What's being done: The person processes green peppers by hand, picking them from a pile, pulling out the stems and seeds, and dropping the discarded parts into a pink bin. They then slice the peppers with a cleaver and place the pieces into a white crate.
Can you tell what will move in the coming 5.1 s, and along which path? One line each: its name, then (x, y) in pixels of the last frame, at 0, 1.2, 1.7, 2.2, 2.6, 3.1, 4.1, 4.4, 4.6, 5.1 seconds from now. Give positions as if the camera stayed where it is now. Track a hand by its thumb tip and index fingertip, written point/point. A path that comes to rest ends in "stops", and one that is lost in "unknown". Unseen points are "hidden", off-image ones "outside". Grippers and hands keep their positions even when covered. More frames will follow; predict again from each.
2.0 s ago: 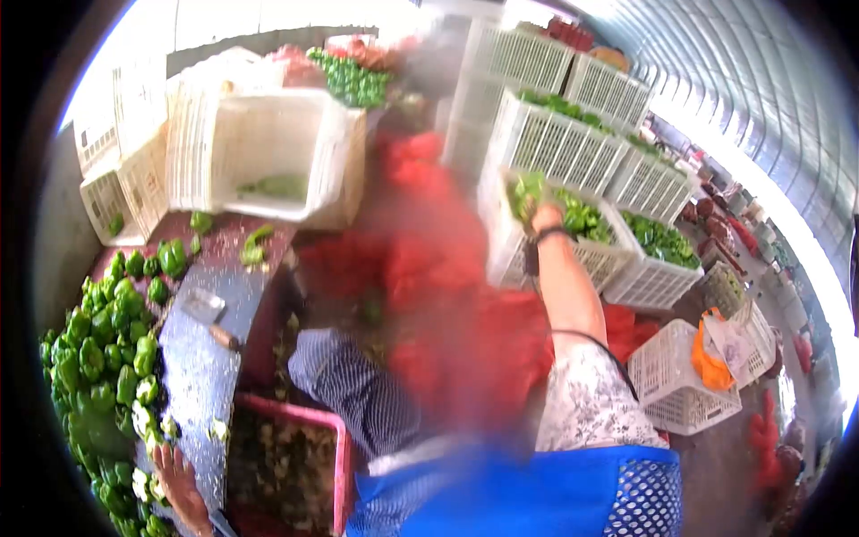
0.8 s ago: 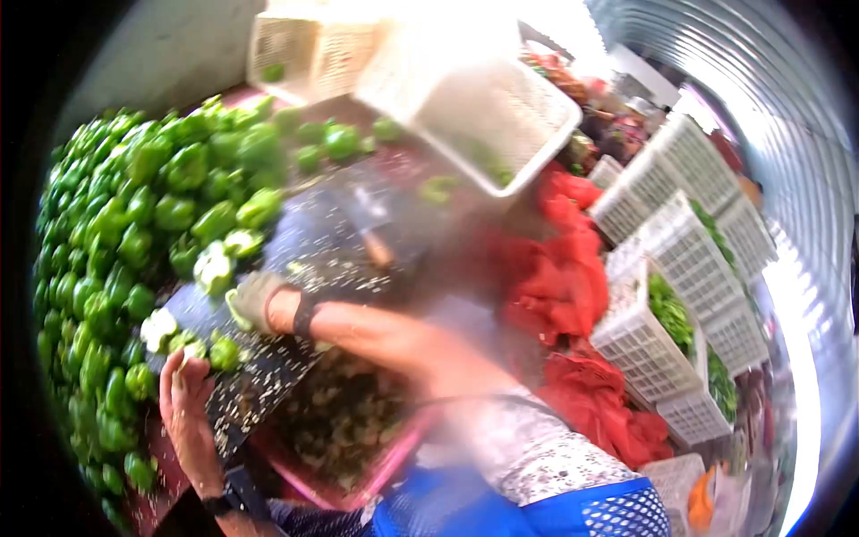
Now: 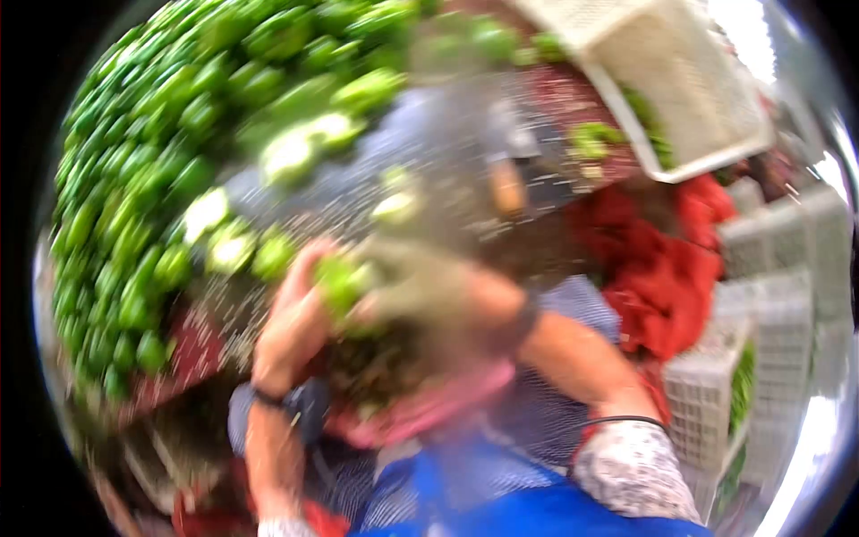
green bell pepper: (341, 283) (287, 269) (287, 288) (295, 288) (288, 273) (156, 314) (259, 266) (256, 274) (247, 277) (251, 287)
left hand: (324, 281)/(327, 251) (255, 287)/(272, 250) (250, 276)/(275, 242) (281, 290)/(278, 248) (281, 285)/(292, 252) (127, 325)/(137, 289) (245, 283)/(251, 256) (237, 282)/(253, 246) (233, 280)/(242, 245) (219, 287)/(256, 264)
right hand: (355, 311)/(348, 280) (316, 283)/(304, 251) (318, 284)/(301, 262) (349, 226)/(335, 210) (328, 300)/(324, 291) (295, 267)/(278, 248) (287, 285)/(280, 257) (284, 319)/(263, 268) (283, 311)/(259, 260) (274, 332)/(247, 274)

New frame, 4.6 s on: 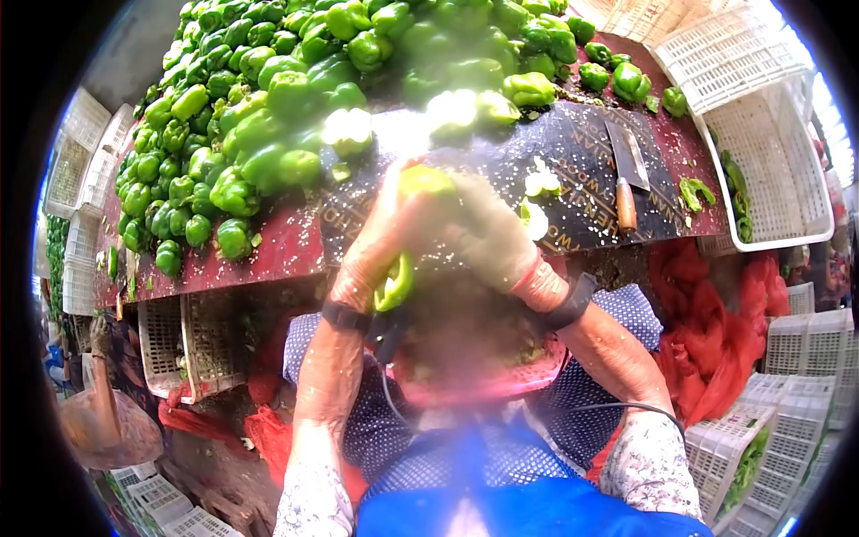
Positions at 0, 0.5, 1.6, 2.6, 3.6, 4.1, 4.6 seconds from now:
green bell pepper: (427, 185) (433, 193) (454, 192) (492, 199) (605, 223) (454, 309) (815, 345)
green pepper strip: (395, 283) (391, 280) (397, 265) (422, 285) (407, 276) (422, 294) hidden
left hand: (425, 178)/(424, 159) (407, 179)/(435, 179) (420, 173)/(448, 174) (470, 203)/(472, 178) (454, 194)/(459, 166) (448, 187)/(450, 159) (436, 177)/(443, 163)
right hand: (445, 229)/(444, 176) (444, 238)/(433, 181) (482, 177)/(473, 151) (530, 144)/(510, 131) (585, 162)/(559, 142) (425, 266)/(425, 272) (810, 360)/(812, 349)

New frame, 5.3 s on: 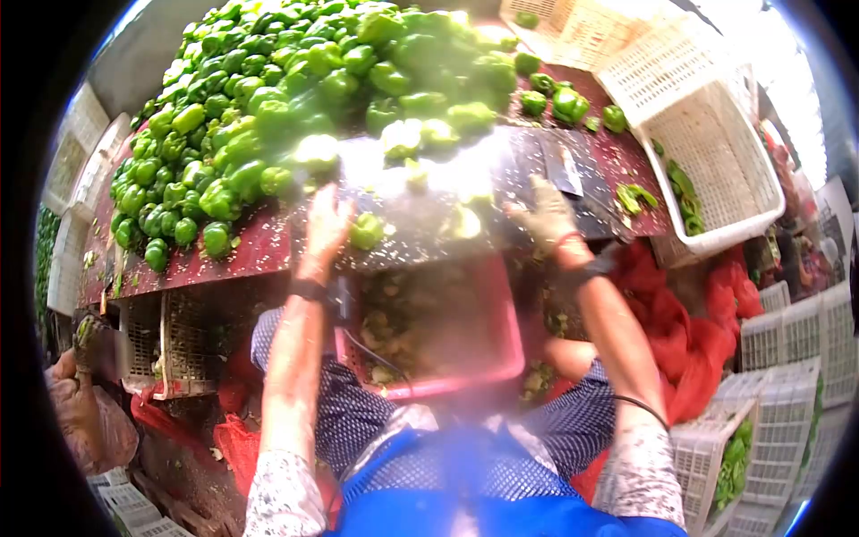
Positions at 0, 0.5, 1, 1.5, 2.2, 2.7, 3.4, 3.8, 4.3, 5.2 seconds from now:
small green pepper: (366, 231) (409, 214) (403, 197) (398, 182) hidden hidden hidden hidden hidden hidden
large cut green bell pepper: (401, 140) (401, 140) (401, 140) (401, 140) (393, 238) (387, 214) (397, 222) (403, 218) (409, 222) (395, 218)
left hand: (349, 203)/(332, 185) (405, 220)/(403, 188) (390, 221)/(393, 205) (408, 166)/(408, 150) (428, 220)/(433, 204) (379, 170)/(402, 158) (383, 176)/(399, 172) (381, 180)/(410, 177) (387, 185)/(401, 183) (363, 175)/(399, 176)
right hand: (518, 202)/(541, 179) (417, 217)/(415, 202) (451, 261)/(438, 248) (475, 223)/(479, 218) (430, 242)/(435, 221) (416, 198)/(411, 179) (386, 244)/(382, 210) (407, 216)/(402, 198) (440, 176)/(436, 162) (412, 201)/(408, 177)

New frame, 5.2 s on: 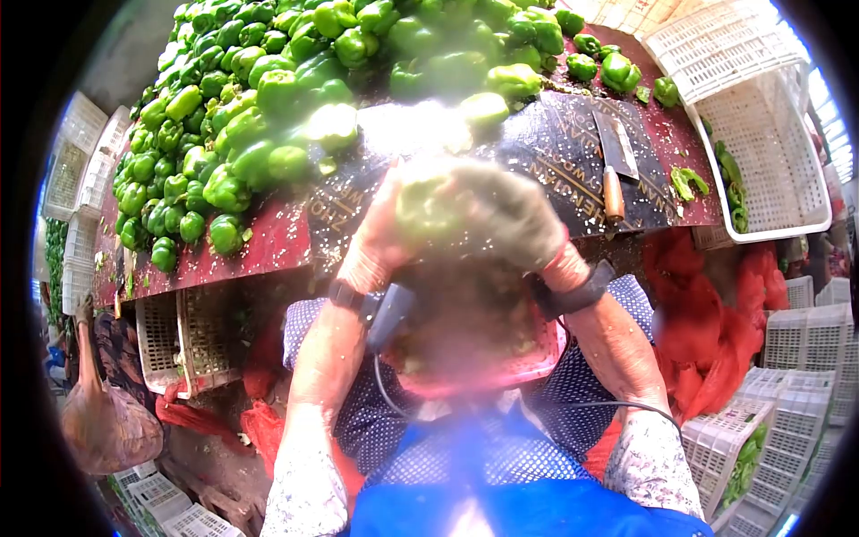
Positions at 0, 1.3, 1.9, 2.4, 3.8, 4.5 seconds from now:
large cut green bell pepper: (429, 199) (453, 224) (444, 179) (432, 171) (564, 124) hidden
left hand: (392, 160)/(438, 158) (464, 220)/(466, 176) (450, 185)/(444, 147) (457, 178)/(459, 144) (657, 173)/(649, 131) (272, 144)/(272, 134)
right hand: (463, 202)/(456, 170) (463, 192)/(462, 179) (433, 223)/(433, 221) (449, 186)/(442, 181) (639, 220)/(623, 191) (796, 379)/(803, 374)

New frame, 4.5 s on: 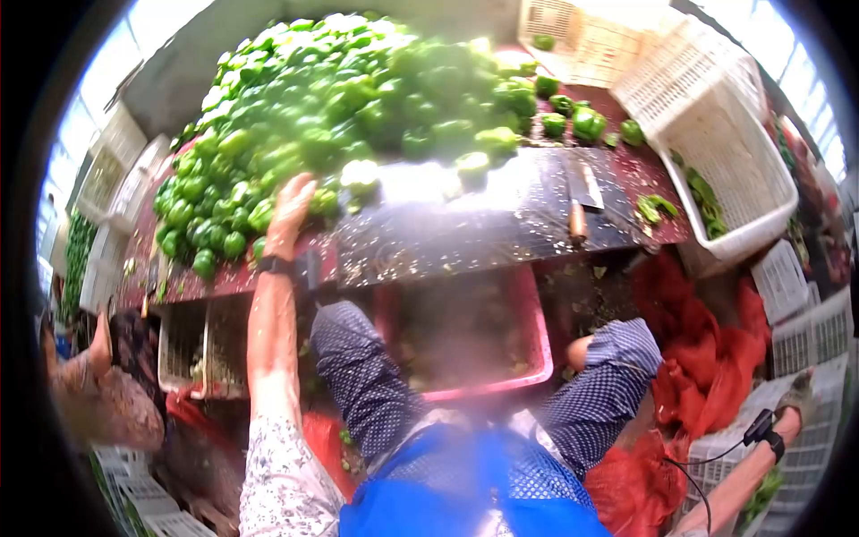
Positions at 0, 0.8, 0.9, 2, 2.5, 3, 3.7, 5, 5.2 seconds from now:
cut green bell pepper: (360, 177) (441, 210) (444, 219) (420, 207) (422, 214) (428, 206) (420, 218) (434, 199) (451, 228)
left hand: (316, 180)/(315, 174) (445, 201)/(442, 188) (449, 205)/(447, 192) (426, 198)/(431, 187) (417, 191)/(433, 187) (438, 204)/(437, 187) (408, 191)/(433, 184) (387, 185)/(424, 185) (396, 184)/(430, 187)
right hand: (796, 361)/(803, 354) (472, 222)/(471, 210) (463, 227)/(466, 204) (431, 228)/(429, 198) (424, 236)/(421, 207) (434, 226)/(435, 210) (439, 206)/(439, 197) (448, 207)/(443, 196) (468, 179)/(461, 178)

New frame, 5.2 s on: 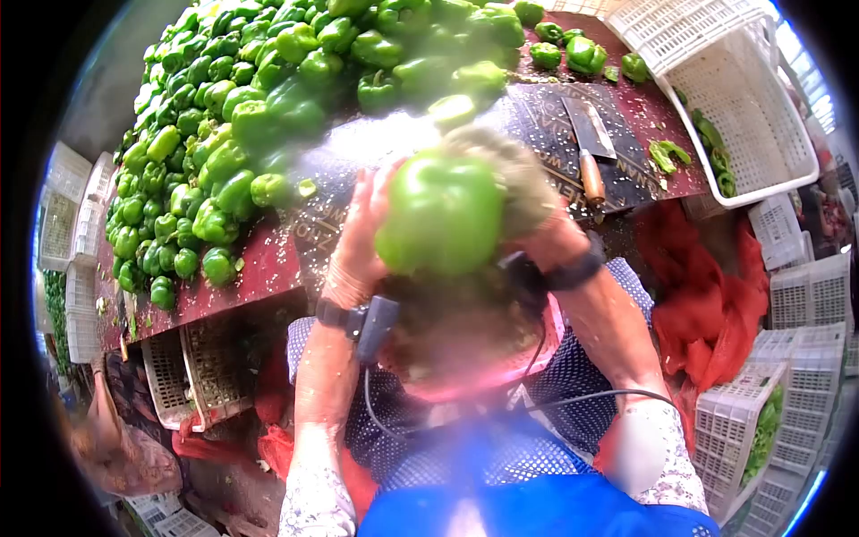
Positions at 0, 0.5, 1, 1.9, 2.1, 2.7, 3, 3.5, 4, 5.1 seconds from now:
cut green bell pepper: (440, 213) hidden hidden (434, 282) (418, 260) (413, 217) (769, 290) hidden hidden hidden
cut green bell pepper: (452, 113) (452, 113) (452, 113) (452, 113) (452, 113) (452, 113) (452, 113) (452, 113) (443, 111) (387, 190)
left hand: (352, 167)/(401, 157) (411, 188)/(436, 172) (251, 213)/(280, 188) (362, 239)/(397, 216) (379, 233)/(429, 224) (359, 220)/(403, 197) (372, 210)/(401, 187) (377, 202)/(397, 186) (333, 186)/(360, 167) (376, 191)/(388, 164)
right hand: (461, 148)/(450, 146) (433, 174)/(428, 170) (466, 299)/(468, 290) (441, 322)/(432, 241) (450, 295)/(443, 216) (456, 269)/(441, 225) (772, 302)/(769, 274) (829, 301)/(825, 287) (440, 121)/(445, 108) (389, 229)/(376, 192)

